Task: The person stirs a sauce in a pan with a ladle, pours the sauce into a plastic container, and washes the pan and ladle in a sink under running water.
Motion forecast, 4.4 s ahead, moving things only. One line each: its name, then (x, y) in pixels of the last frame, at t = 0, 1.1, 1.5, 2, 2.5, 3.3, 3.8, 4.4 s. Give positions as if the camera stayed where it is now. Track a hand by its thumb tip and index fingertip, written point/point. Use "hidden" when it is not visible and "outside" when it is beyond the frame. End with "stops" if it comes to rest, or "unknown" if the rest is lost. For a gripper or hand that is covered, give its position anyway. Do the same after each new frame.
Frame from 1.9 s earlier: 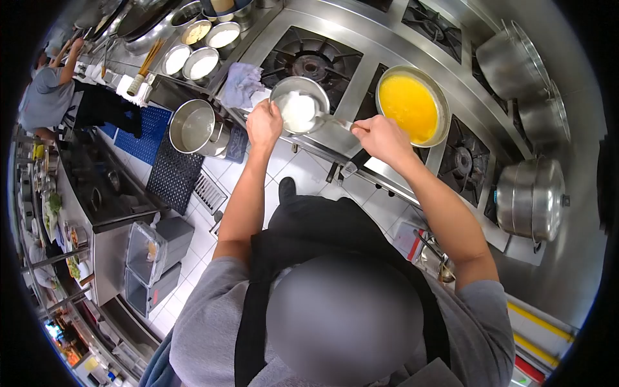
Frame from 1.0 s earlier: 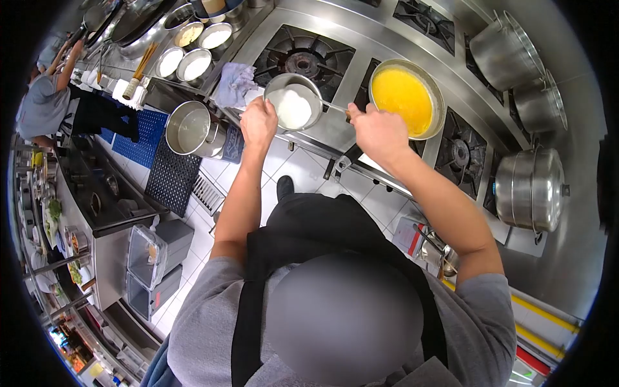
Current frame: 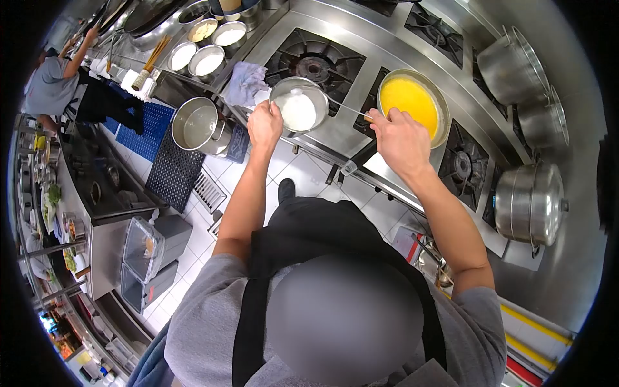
small steel pot of white ingredient: (298, 105) (298, 104) (298, 103) (312, 85) (325, 86) (335, 86) (346, 82) (345, 84)
steel ladle with wooden handle: (343, 105) (335, 112) (340, 105) (337, 110) (375, 98) (384, 103) (367, 116) (397, 104)
left hand: (273, 104)/(270, 107) (274, 102)/(271, 108) (274, 101)/(270, 103) (287, 85)/(283, 88) (299, 81)/(295, 81) (311, 79)/(306, 78) (324, 73)/(318, 77) (321, 76)/(315, 73)
right hand: (375, 127)/(375, 115) (365, 130)/(368, 132) (370, 128)/(372, 116) (368, 136)/(368, 134) (400, 129)/(404, 115) (410, 139)/(414, 127) (389, 138)/(386, 137) (417, 138)/(421, 125)

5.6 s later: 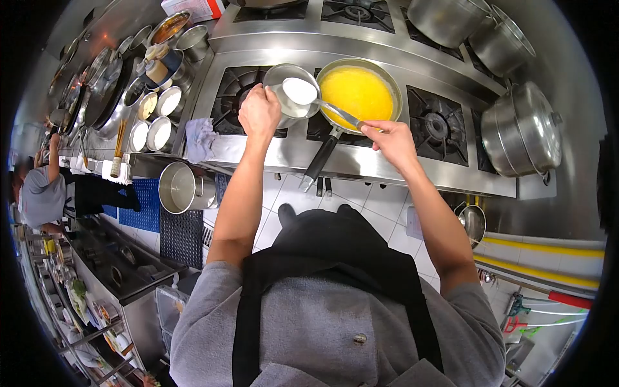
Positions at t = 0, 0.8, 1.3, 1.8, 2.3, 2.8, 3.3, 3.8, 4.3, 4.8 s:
small steel pot of white ingredient: (289, 94) (267, 114) (254, 140) stops
steel ladle with wooden handle: (333, 109) (397, 104) (375, 123) (374, 115) (382, 112) (403, 109) (369, 120) (401, 95) (373, 107) (359, 123)
left hand: (268, 88)/(263, 89) (243, 116)/(242, 122) (232, 148)/(233, 158) (232, 153)/(236, 162) stops
right hand: (363, 128)/(365, 126) (416, 131)/(420, 123) (391, 140)/(394, 140) (400, 148)/(404, 141) (407, 139)/(409, 130) (420, 134)/(423, 124) (393, 141)/(393, 141) (425, 123)/(430, 118) (392, 123)/(395, 123) (387, 148)/(388, 141)

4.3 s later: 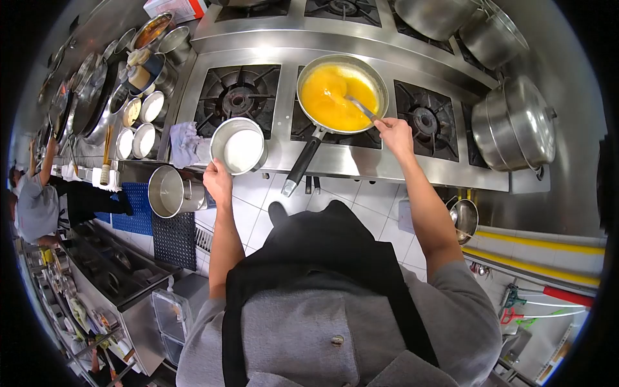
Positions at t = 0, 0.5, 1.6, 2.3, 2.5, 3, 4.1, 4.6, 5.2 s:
steel ladle with wooden handle: (357, 104) (342, 123) (373, 126) (385, 94) (386, 96) (357, 119) (370, 102) (362, 113) (380, 119)
right hand: (378, 121)/(380, 121) (371, 149)/(372, 141) (400, 140)/(402, 141) (413, 125)/(418, 122) (408, 123)/(411, 117) (377, 126)/(379, 125) (391, 115)/(394, 110) (386, 122)/(388, 116) (404, 128)/(404, 123)

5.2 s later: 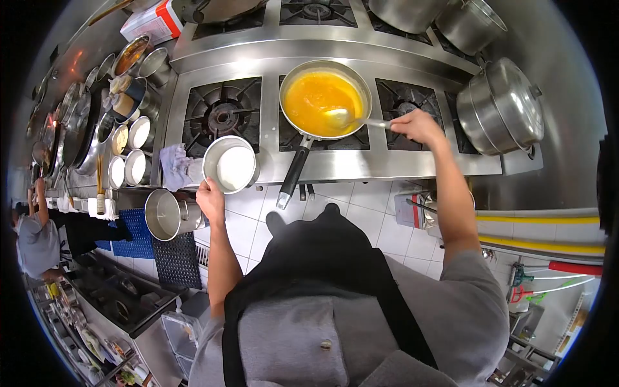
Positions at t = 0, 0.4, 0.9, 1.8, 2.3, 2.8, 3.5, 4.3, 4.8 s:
steel ladle with wooden handle: (365, 121) (367, 120) (361, 103) (343, 119) (362, 118) (364, 104) (369, 119) (363, 59) (381, 41)
right hand: (390, 127)/(390, 122) (395, 126)/(394, 121) (385, 113)/(385, 108) (366, 128)/(365, 122) (389, 124)/(388, 119) (387, 111)/(387, 105) (390, 122)/(389, 118) (402, 92)/(404, 86) (420, 79)/(425, 77)

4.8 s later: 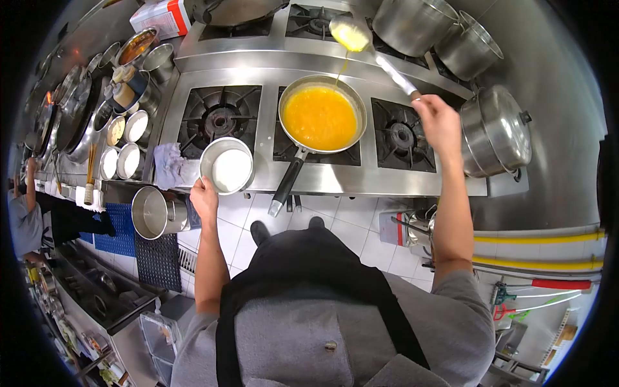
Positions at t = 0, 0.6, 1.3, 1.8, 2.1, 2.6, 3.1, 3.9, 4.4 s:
steel ladle with wooden handle: (384, 64) (329, 120) (348, 128) (369, 133) (342, 147) (342, 140) (359, 132) (353, 123) (338, 137)
right hand: (416, 102)/(421, 100) (351, 138)/(353, 137) (374, 153)/(376, 147) (391, 151)/(389, 144) (362, 158)/(363, 154) (365, 151)/(366, 146) (383, 143)/(384, 141) (374, 134)/(375, 130) (361, 148)/(362, 142)

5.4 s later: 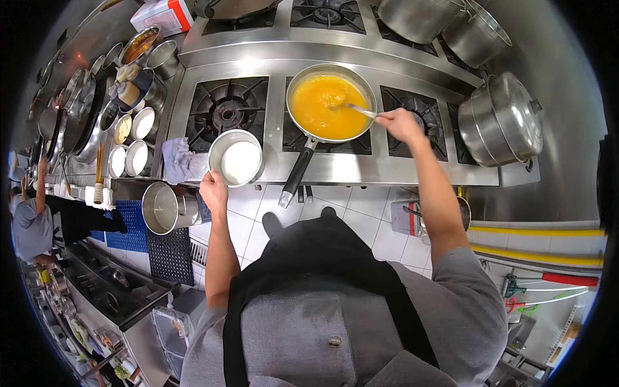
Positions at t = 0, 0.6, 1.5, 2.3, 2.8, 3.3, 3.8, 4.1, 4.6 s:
steel ladle with wooden handle: (359, 109) (369, 125) (366, 108) (353, 112) (352, 127) (372, 120) (364, 109) (372, 114) (353, 112)
right hand: (379, 120)/(380, 115) (395, 131)/(395, 130) (386, 119)/(387, 116) (374, 123)/(375, 118) (378, 135)/(378, 130) (397, 128)/(397, 125) (384, 123)/(385, 118) (396, 123)/(395, 119) (372, 123)/(371, 118)

